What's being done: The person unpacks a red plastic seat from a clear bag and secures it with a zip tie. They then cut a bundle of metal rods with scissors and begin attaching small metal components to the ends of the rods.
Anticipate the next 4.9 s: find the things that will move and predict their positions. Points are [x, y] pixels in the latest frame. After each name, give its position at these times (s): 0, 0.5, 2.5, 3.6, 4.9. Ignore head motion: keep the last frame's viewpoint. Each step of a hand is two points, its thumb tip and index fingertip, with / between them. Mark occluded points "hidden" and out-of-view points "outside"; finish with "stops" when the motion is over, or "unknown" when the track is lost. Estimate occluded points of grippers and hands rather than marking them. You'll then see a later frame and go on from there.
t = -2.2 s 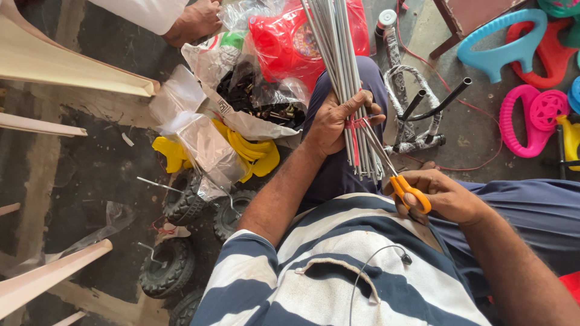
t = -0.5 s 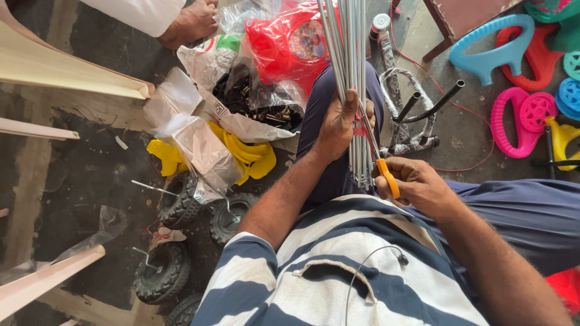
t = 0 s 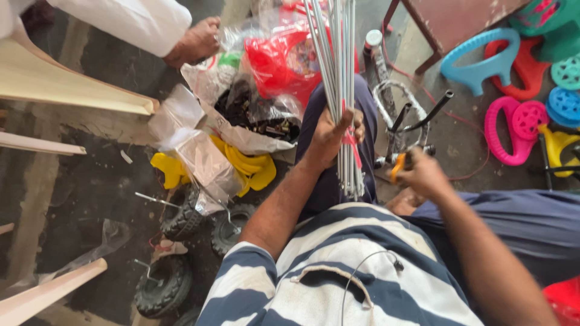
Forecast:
orange-handled scissors: [398, 165] [393, 201] stops
bundle of metal rods: [341, 100] [370, 97] [405, 127] [440, 122] [422, 132]
red tie string: [351, 141] [364, 161] hidden hidden hidden
left hand: [350, 113]/[353, 109] [379, 140]/[378, 112] [138, 220]/[123, 224] [390, 130]/[393, 129] [400, 142]/[398, 130]
right hand: [394, 171]/[402, 158] [402, 128]/[396, 128] [463, 94]/[445, 94] [430, 116]/[429, 106] [432, 115]/[424, 117]

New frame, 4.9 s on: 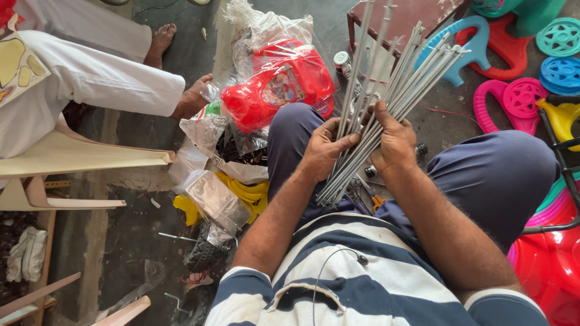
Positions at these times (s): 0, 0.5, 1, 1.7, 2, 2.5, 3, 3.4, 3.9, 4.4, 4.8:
bundle of metal rods: [376, 122] [375, 124] [380, 124] [444, 115] [489, 136] [489, 127] [467, 117] [455, 111] [379, 121] [341, 131] [339, 139]
left hand: [356, 137]/[355, 126] [353, 136]/[353, 124] [352, 138]/[349, 126] [295, 94]/[299, 100] [278, 95]/[284, 99] [344, 122]/[343, 121] [344, 116]/[338, 120] [336, 111]/[333, 124] [332, 113]/[328, 124] [339, 136]/[330, 121] [354, 137]/[343, 128]
right hand: [379, 105]/[375, 108] [380, 106]/[367, 109] [370, 114]/[361, 107] [442, 93]/[430, 105] [536, 105]/[516, 113] [496, 101]/[487, 115] [465, 93]/[457, 107] [441, 99]/[436, 110] [357, 124]/[356, 127] [344, 137]/[342, 130] [337, 152]/[335, 141]

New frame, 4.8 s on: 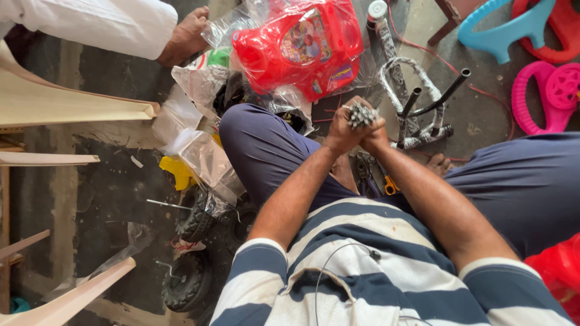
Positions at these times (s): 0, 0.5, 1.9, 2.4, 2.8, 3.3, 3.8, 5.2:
bundle of metal rods: [360, 118] [352, 117] [349, 112] [349, 112] [350, 110] [350, 108] [353, 112] [357, 115]
left hand: [383, 122]/[371, 110] [371, 122]/[364, 107] [370, 116]/[365, 107] [373, 116]/[363, 110] [368, 114]/[362, 97] [371, 112]/[363, 104] [371, 115]/[363, 99] [371, 113]/[364, 104]
right hand: [351, 129]/[351, 117] [367, 122]/[368, 96] [392, 105]/[396, 100] [387, 106]/[394, 105] [355, 122]/[357, 104] [379, 106]/[389, 105] [363, 118]/[366, 102] [381, 114]/[384, 107]

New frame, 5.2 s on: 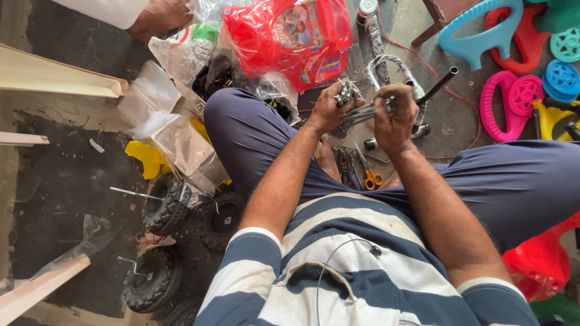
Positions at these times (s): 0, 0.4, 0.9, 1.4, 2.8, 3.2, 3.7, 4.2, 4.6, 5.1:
bundle of metal rods: [349, 100] [352, 100] [352, 100] [358, 99] [363, 98] [365, 100] [371, 99] [377, 91] [368, 94] [365, 95]
right hand: [377, 97]/[380, 90] [364, 94]/[378, 89] [363, 99]/[367, 87] [368, 93]/[362, 78] [367, 97]/[356, 85] [366, 94]/[368, 83] [354, 95]/[372, 89] [370, 80]/[372, 74] [365, 81]/[363, 76] [364, 79]/[362, 74]

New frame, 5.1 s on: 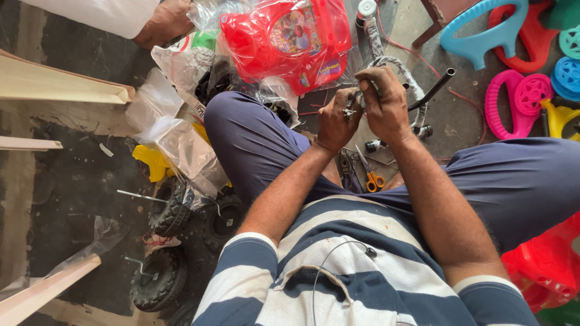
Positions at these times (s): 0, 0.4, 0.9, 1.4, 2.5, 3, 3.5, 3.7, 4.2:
bundle of metal rods: [365, 96] [363, 99] [360, 99] [360, 98] [357, 101] [355, 101] [351, 98] [350, 98] [362, 99]
left hand: [359, 99]/[354, 89] [355, 99]/[348, 93] [355, 100]/[349, 95] [354, 101]/[345, 97] [348, 97]/[338, 92] [350, 98]/[342, 94] [351, 98]/[342, 89] [349, 99]/[342, 87] [364, 117]/[357, 79]
right hand: [363, 80]/[360, 76] [361, 87]/[358, 81] [360, 88]/[358, 85] [359, 87]/[357, 85] [347, 107]/[356, 84] [354, 96]/[354, 79] [348, 101]/[344, 89] [345, 105]/[344, 89] [348, 103]/[371, 72]

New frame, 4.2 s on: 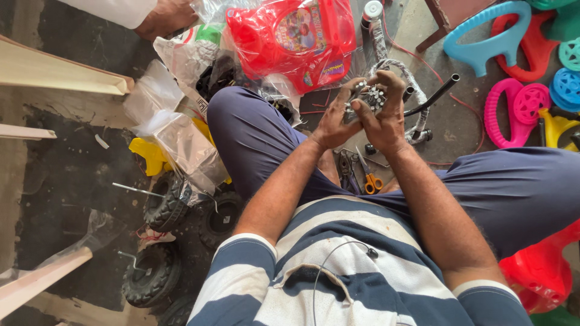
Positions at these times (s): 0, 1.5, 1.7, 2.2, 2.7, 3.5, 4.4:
bundle of metal rods: [365, 100] [350, 104] [350, 103] [344, 103] [343, 102] [342, 104] [295, 85]
left hand: [367, 118]/[361, 79] [366, 115]/[363, 101] [366, 113]/[361, 102] [363, 109]/[355, 99] [363, 109]/[356, 104] [360, 108]/[359, 101] [286, 58]/[293, 73]
right hand: [352, 103]/[376, 73] [387, 104]/[391, 95] [380, 111]/[386, 95] [377, 104]/[372, 102] [372, 104]/[372, 100] [379, 94]/[376, 87] [420, 95]/[406, 98]

